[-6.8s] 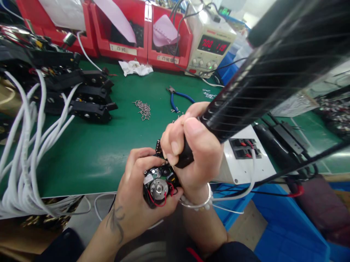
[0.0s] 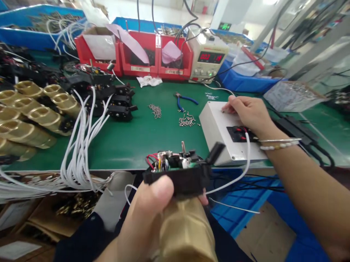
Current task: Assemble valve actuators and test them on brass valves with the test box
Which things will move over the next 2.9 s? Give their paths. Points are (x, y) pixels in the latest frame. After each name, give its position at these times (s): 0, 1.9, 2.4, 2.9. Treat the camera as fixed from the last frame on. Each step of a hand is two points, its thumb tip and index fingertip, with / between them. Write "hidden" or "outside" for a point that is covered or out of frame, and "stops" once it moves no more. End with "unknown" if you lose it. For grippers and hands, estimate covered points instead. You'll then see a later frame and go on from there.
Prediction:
black valve actuator on brass valve: (180, 193) hidden hidden (154, 132)

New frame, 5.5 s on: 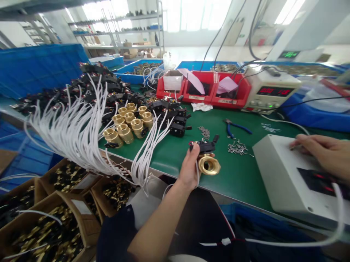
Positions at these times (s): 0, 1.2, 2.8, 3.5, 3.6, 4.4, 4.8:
black valve actuator on brass valve: (208, 156) (221, 183) hidden (242, 209) stops
left hand: (195, 141)/(206, 146) (207, 154)/(227, 170) unknown

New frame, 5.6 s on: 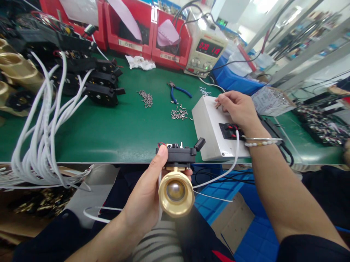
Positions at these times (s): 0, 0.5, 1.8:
black valve actuator on brass valve: (177, 175) (175, 176) (163, 168)
left hand: (165, 145)/(184, 161) (164, 145)/(180, 158) (171, 155)/(160, 147)
right hand: (217, 96)/(215, 102) (224, 87)/(217, 106) (263, 94)/(263, 93)

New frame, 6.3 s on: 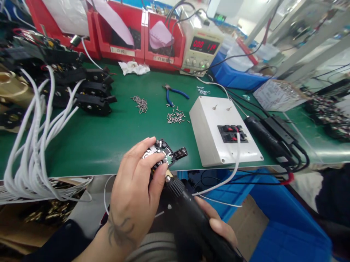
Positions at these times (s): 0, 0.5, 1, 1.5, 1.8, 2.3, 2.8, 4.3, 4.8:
black valve actuator on brass valve: (163, 158) (160, 162) (166, 153) (162, 151) (163, 151) (163, 152) (160, 160) (163, 155) (166, 160)
black electric screwdriver: hidden hidden hidden hidden hidden hidden (185, 138) (193, 147) (194, 139)
left hand: (161, 164)/(164, 156) (155, 167)/(157, 157) (162, 158)/(166, 155) (161, 157)/(167, 154) (160, 156)/(166, 153) (160, 157)/(166, 153) (148, 153)/(156, 150) unknown

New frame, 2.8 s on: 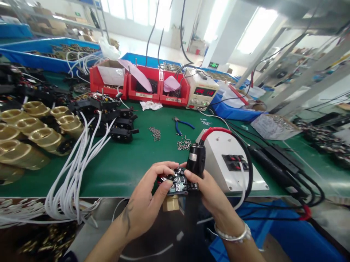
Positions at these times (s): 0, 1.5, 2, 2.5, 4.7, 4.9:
black valve actuator on brass valve: (175, 186) (176, 181) (179, 185) stops
black electric screwdriver: (195, 166) (201, 174) (202, 167) stops
right hand: (183, 169)/(181, 166) (189, 182)/(181, 176) (186, 178)/(187, 170) (187, 175)/(183, 172) stops

